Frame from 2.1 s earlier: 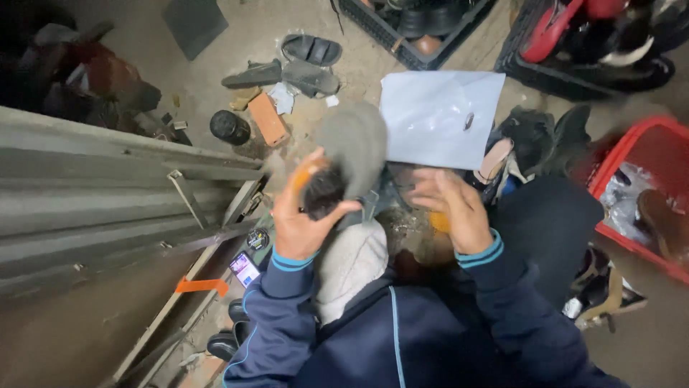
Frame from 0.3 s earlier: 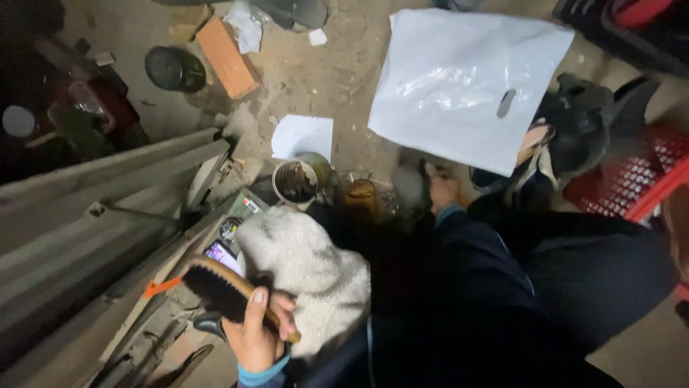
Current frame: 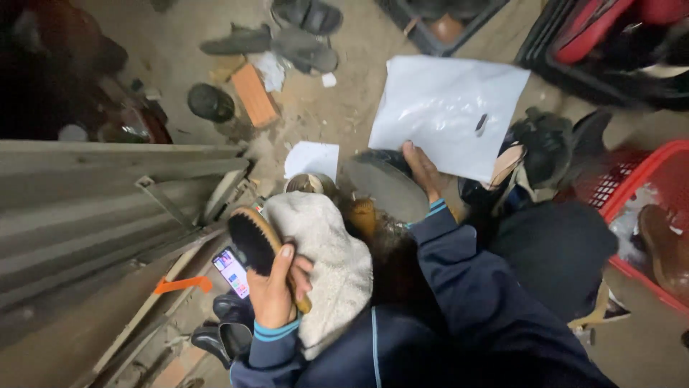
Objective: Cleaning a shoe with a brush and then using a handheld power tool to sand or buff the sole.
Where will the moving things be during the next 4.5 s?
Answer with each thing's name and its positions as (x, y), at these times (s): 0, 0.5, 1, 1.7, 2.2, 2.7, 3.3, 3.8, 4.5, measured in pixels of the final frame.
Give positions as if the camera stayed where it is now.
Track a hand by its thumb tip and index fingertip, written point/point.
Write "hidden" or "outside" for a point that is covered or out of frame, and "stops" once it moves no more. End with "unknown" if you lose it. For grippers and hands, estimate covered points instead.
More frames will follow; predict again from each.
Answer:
dark grey lace-up sneaker: (388, 185) (369, 229) (366, 223) (372, 217) (367, 263) (371, 272) (374, 272) (364, 285) (356, 236)
yellow wooden shoe brush: (262, 246) (324, 284) (367, 281) (349, 298) (333, 256) (345, 244) (356, 249) (320, 225) (316, 240)
left hand: (290, 247)/(303, 261) (309, 314)/(312, 273) (359, 296)/(348, 272) (350, 310)/(338, 281) (339, 271)/(323, 250) (343, 258)/(331, 233) (350, 267)/(341, 241) (331, 243)/(317, 218) (323, 253)/(308, 227)
right hand: (411, 155)/(405, 143) (368, 185)/(376, 172) (372, 192)/(377, 173) (373, 194)/(392, 179) (374, 207)/(357, 206) (355, 224)/(354, 226) (372, 208)/(360, 205) (341, 245)/(343, 235) (342, 265)/(355, 240)

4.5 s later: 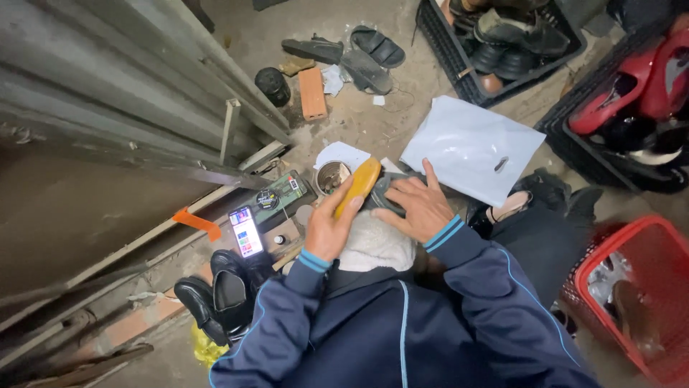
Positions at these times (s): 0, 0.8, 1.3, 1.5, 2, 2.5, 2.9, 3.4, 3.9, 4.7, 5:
dark grey lace-up sneaker: (392, 194) (390, 182) (451, 168) (440, 173) (393, 186) (382, 189) (387, 203) (396, 195) (383, 193) (386, 203) (382, 201)
yellow wooden shoe brush: (358, 186) (347, 209) (358, 200) (386, 247) (383, 261) (371, 299) (366, 199) (377, 203) (379, 214) (358, 193) (341, 182)
left hand: (362, 198)/(354, 175) (353, 219)/(343, 197) (370, 224)/(352, 208) (377, 260)/(370, 240) (368, 264)/(365, 260) (364, 308)/(355, 295) (364, 217)/(360, 196) (368, 217)/(364, 195) (376, 225)/(374, 205) (354, 211)/(354, 188) (339, 199)/(337, 176)
right hand: (374, 215)/(388, 200) (368, 237)/(369, 210) (439, 199)/(447, 186) (438, 200)/(442, 189) (390, 229)/(393, 206) (397, 231)/(394, 206) (400, 214)/(396, 210) (395, 230)/(395, 210) (393, 238)/(389, 230) stops

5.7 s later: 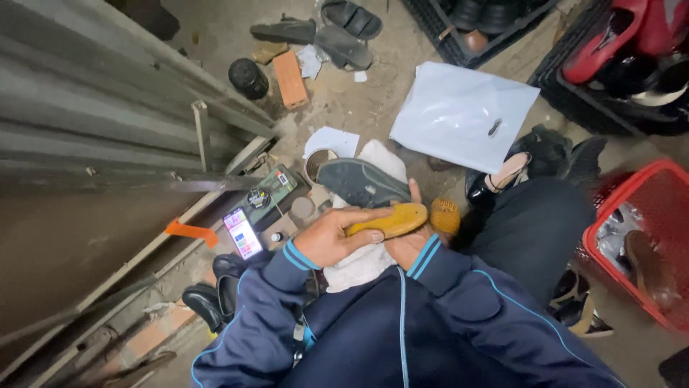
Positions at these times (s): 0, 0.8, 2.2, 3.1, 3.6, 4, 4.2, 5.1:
dark grey lace-up sneaker: (364, 184) (374, 201) (380, 189) (399, 141) (407, 157) (401, 159) (398, 167) (377, 190)
yellow wooden shoe brush: (389, 222) (358, 180) (332, 154) (375, 180) (368, 177) (378, 191) (348, 174) (341, 199)
left hand: (383, 226)/(386, 204) (350, 190)/(348, 171) (342, 175)/(333, 158) (375, 204)/(372, 175) (370, 203)/(362, 177) (374, 207)/(363, 180) (358, 196)/(343, 172) (348, 228)/(345, 208)
right hand: (411, 200)/(409, 181) (380, 238)/(375, 226) (394, 213)/(401, 184) (420, 150)/(405, 149) (430, 143)/(413, 150) (407, 158)/(400, 172) (393, 163)/(395, 183) (399, 180)/(388, 197)

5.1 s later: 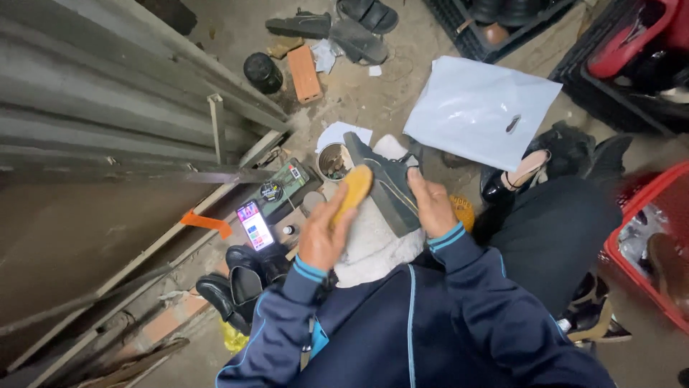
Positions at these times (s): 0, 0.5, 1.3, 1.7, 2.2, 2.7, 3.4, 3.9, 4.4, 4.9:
dark grey lace-up sneaker: (388, 185) (399, 195) (395, 203) (388, 204) (379, 192) (389, 196) (406, 208) (407, 211) (404, 214) (396, 207)
yellow wooden shoe brush: (352, 193) (361, 191) (340, 186) (335, 183) (317, 169) (339, 175) (371, 195) (343, 182) (338, 195) (358, 176)
left hand: (358, 223)/(356, 203) (356, 221)/(359, 196) (342, 208)/(339, 184) (330, 201)/(326, 176) (324, 189)/(318, 167) (340, 191)/(334, 169) (367, 216)/(366, 190) (335, 197)/(333, 178) (330, 196)/(335, 183) (367, 201)/(363, 179)
right hand: (410, 175)/(399, 193) (429, 178)/(419, 192) (413, 216)/(413, 205) (404, 228)/(405, 216) (394, 227)/(398, 217) (438, 199)/(445, 185) (424, 214)/(420, 191) (437, 215)/(430, 195) (433, 230)/(422, 201) (426, 189)/(404, 182)

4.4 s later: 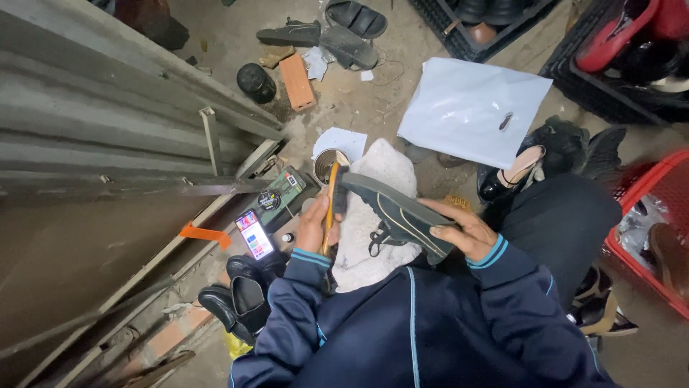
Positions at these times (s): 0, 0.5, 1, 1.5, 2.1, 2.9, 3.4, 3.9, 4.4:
dark grey lace-up sneaker: (401, 216) (391, 209) (394, 190) (430, 149) (479, 145) (430, 163) (419, 157) (401, 205) (405, 208)
yellow wooden shoe brush: (335, 199) (352, 180) (380, 218) (415, 195) (412, 219) (390, 201) (397, 212) (368, 193) (354, 177)
left hand: (327, 201)/(331, 188) (362, 205)/(357, 183) (372, 231)/(374, 203) (406, 220)/(409, 190) (409, 244)/(409, 219) (383, 223)/(377, 198) (391, 232)/(386, 204) (366, 211)/(360, 186) (361, 204)/(354, 183)
right hand: (430, 230)/(418, 202) (420, 190)/(398, 184) (414, 188)/(414, 180) (439, 172)/(437, 169) (507, 161)/(456, 150) (463, 169)/(432, 161) (435, 174)/(438, 171) (418, 189)/(402, 193) (426, 186)/(401, 198)

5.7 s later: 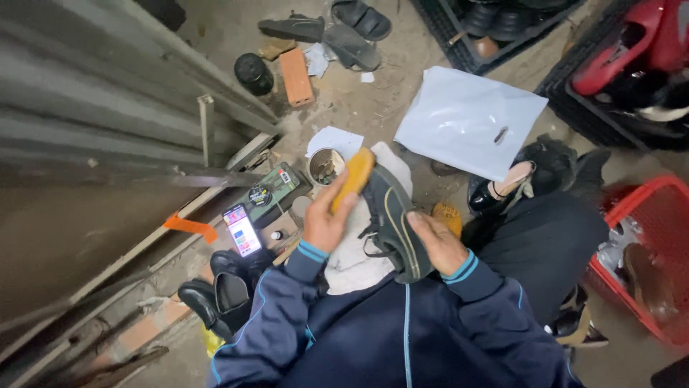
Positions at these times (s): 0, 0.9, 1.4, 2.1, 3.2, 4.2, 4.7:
dark grey lace-up sneaker: (393, 221) (472, 183) (467, 181) (479, 172) (432, 180) (442, 174) (398, 223)
yellow wooden shoe brush: (353, 179) (408, 183) (432, 196) (410, 192) (388, 181) (369, 209) (362, 208)
left hand: (358, 200)/(352, 173) (403, 212)/(402, 185) (419, 219)/(420, 188) (399, 216)/(398, 186) (379, 201)/(376, 178) (368, 232)/(363, 207) (360, 220)/(357, 203)
right hand: (405, 207)/(398, 205) (428, 201)/(442, 174) (421, 202)/(439, 179) (457, 189)/(457, 190) (466, 177)/(429, 160) (471, 180)/(436, 192) (406, 202)/(388, 218)

